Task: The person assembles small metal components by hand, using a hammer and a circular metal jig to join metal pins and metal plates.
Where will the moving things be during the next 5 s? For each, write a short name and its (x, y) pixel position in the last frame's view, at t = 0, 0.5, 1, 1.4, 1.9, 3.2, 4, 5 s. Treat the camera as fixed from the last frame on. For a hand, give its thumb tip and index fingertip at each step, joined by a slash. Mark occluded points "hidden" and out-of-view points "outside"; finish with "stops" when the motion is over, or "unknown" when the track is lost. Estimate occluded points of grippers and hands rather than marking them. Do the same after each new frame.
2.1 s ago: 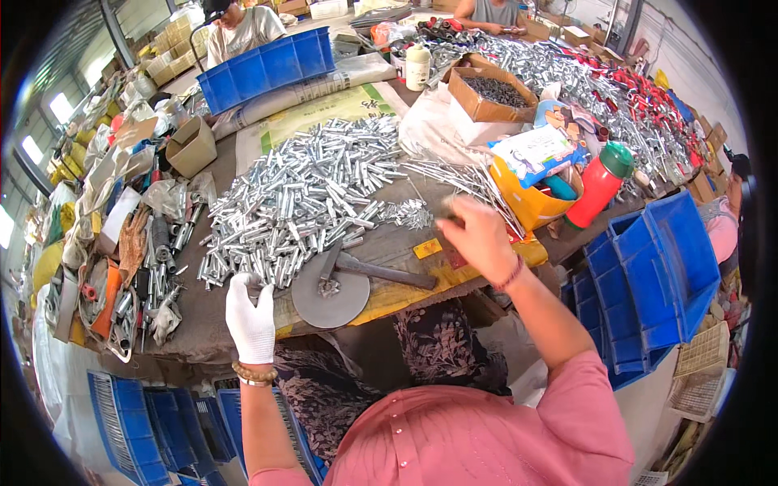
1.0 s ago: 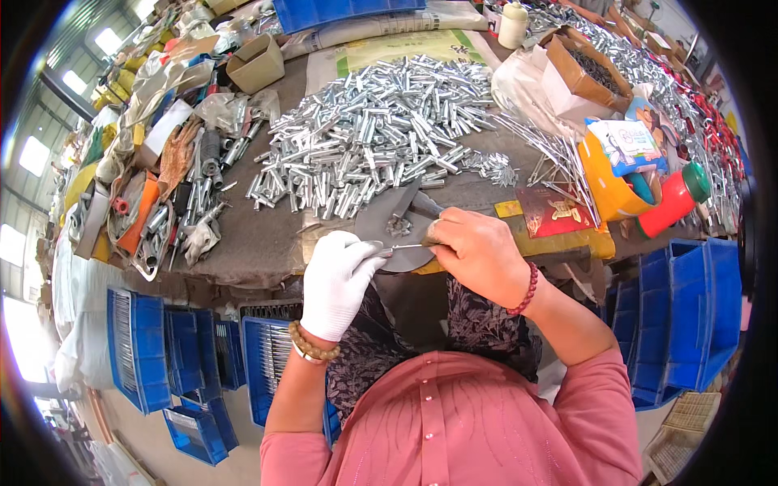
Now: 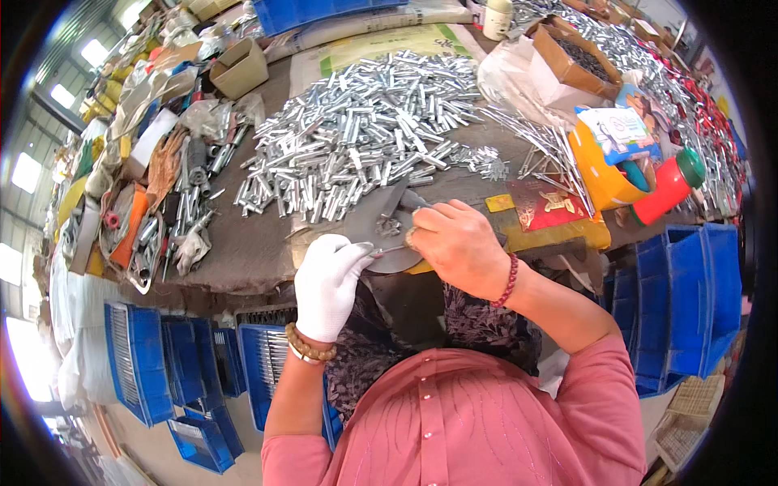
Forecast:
dark-handled hammer: (417, 202) (417, 202) (417, 202) (417, 202) (417, 202) (421, 203) (402, 250) (426, 208)
thin metal rod: (396, 249) (401, 248) (402, 249) (406, 247) (403, 248) (395, 244) (392, 248) (414, 245)
right hand: (422, 248)/(421, 247) (513, 182)/(521, 176) (502, 187)/(511, 183) (486, 185)/(506, 183) (482, 183)/(500, 178) (426, 228)/(424, 218) (440, 269)/(436, 259) (447, 226)/(446, 219)

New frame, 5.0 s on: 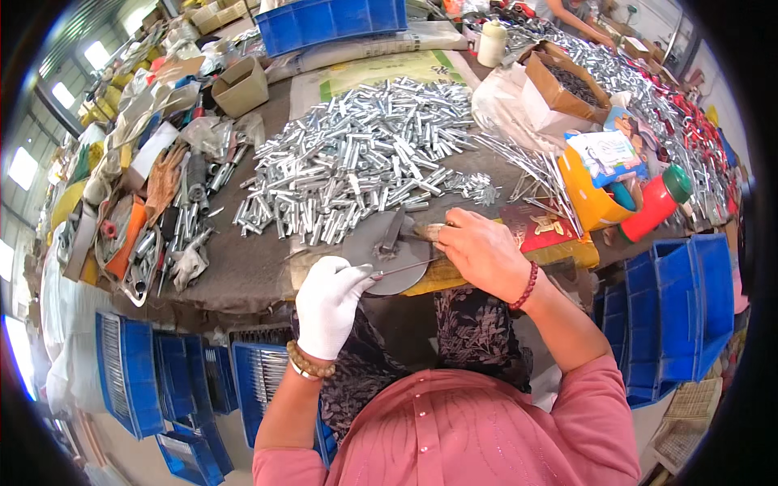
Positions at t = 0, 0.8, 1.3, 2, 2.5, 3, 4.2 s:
dark-handled hammer: (421, 232) (445, 246) (445, 246) (445, 246) (417, 240) (446, 218) (457, 226)
thin metal rod: (407, 267) (399, 271) (384, 273) (376, 274) (404, 270) (401, 270) (380, 275)
right hand: (439, 249)/(437, 242) (467, 218)/(474, 208) (384, 262)/(372, 247) (382, 270)/(368, 251) (440, 246)/(436, 226) (458, 228)/(463, 218) (383, 269)/(387, 261)

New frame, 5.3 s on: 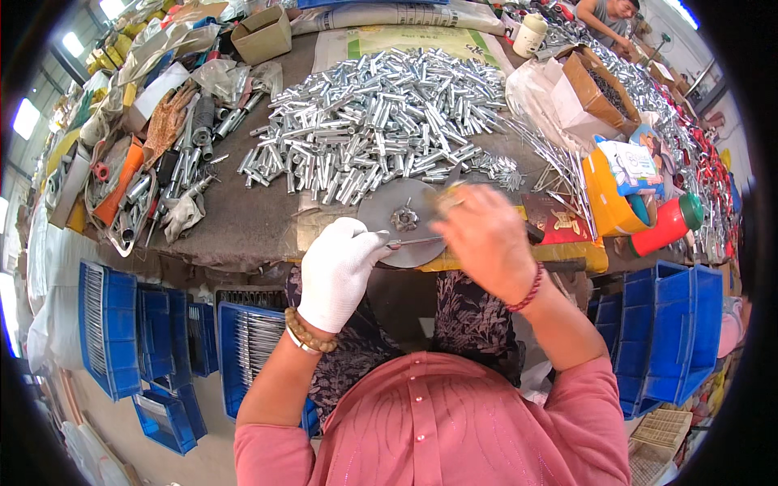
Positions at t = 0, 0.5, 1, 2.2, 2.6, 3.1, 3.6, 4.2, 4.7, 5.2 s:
dark-handled hammer: (530, 231) (446, 230) (445, 215) (463, 216) stops
short silver metal sleeve: (390, 244) (387, 247) (389, 245) (273, 322) (253, 383) hidden hidden hidden hidden hidden
thin metal rod: (421, 241) (418, 242) (425, 240) (308, 346) (276, 391) hidden hidden hidden hidden hidden
short silver metal sleeve: hidden hidden hidden hidden hidden hidden (320, 192) (308, 220) (372, 248) (382, 244)
thin metal rod: hidden hidden hidden hidden hidden hidden hidden (553, 199) (535, 200) (411, 243)
left hand: (379, 253)/(381, 239) (377, 254)/(381, 240) (379, 253)/(381, 241) (285, 330)/(271, 312) (259, 381)/(250, 381) (239, 370)/(232, 374) (320, 199)/(308, 171) (316, 223)/(304, 191) (372, 254)/(371, 244) (377, 252)/(374, 240)
right hand: (440, 227)/(443, 212) (465, 252)/(445, 229) (462, 235)/(459, 221) (417, 310)/(402, 278) (415, 324)/(399, 307) (414, 323)/(399, 308) (411, 329)/(410, 316) (563, 207)/(565, 200) (546, 209)/(548, 204) (438, 248)/(439, 247)

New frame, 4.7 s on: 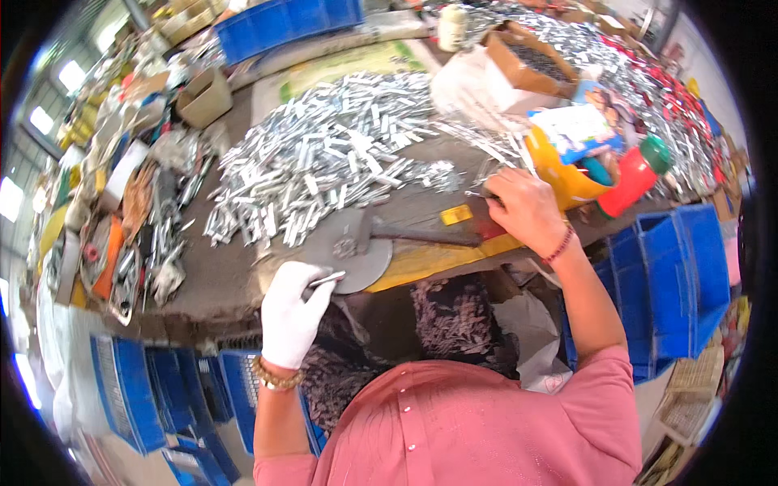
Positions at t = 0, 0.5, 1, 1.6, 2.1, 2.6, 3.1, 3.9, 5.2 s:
dark-handled hammer: (411, 236) (411, 236) (411, 236) (411, 236) (411, 236) (411, 236) (411, 236) (398, 231) (390, 237)
short silver metal sleeve: (327, 279) (334, 274) (337, 277) (322, 279) (325, 278) (328, 277) (343, 273) stops
thin metal rod: (479, 194) (358, 268) (357, 272) (351, 271) (349, 272) (347, 272) (352, 271) (373, 264) (366, 297)
left hand: (328, 285)/(325, 276) (332, 283)/(326, 272) (332, 286)/(328, 278) (325, 289)/(320, 284) (356, 262)/(345, 260) (328, 283)/(322, 279) (338, 282)/(332, 274) (337, 283)/(330, 276) (329, 284)/(321, 267)
right hand: (493, 200)/(493, 194) (385, 266)/(385, 266) (386, 271)/(380, 269) (348, 238)/(352, 230) (376, 202)/(370, 181) (352, 255)/(333, 223) (356, 265)/(333, 240) (417, 238)/(402, 219) (383, 312)/(394, 294)

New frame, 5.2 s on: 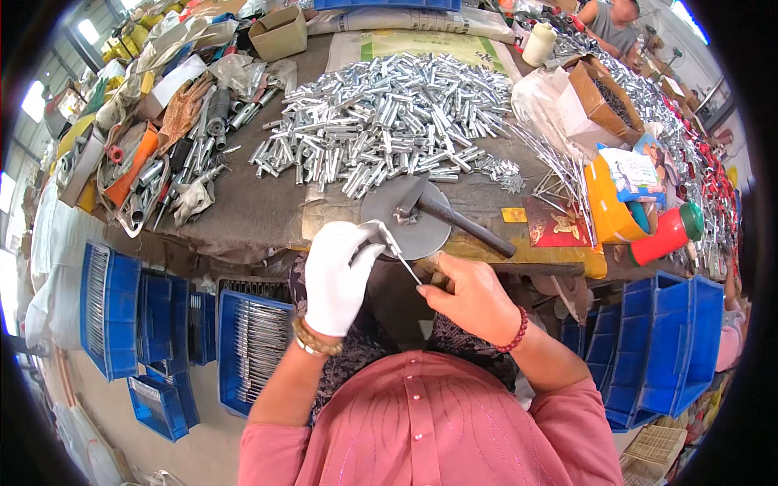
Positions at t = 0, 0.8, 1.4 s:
short silver metal sleeve: (388, 238) (292, 283) (248, 353)
thin metal rod: (410, 270) (320, 314) (269, 363)
left hand: (375, 247)/(372, 227) (303, 296)/(279, 277) (252, 351)/(241, 353)
right hand: (422, 289)/(437, 274) (408, 309)/(396, 277) (408, 308)/(396, 285)

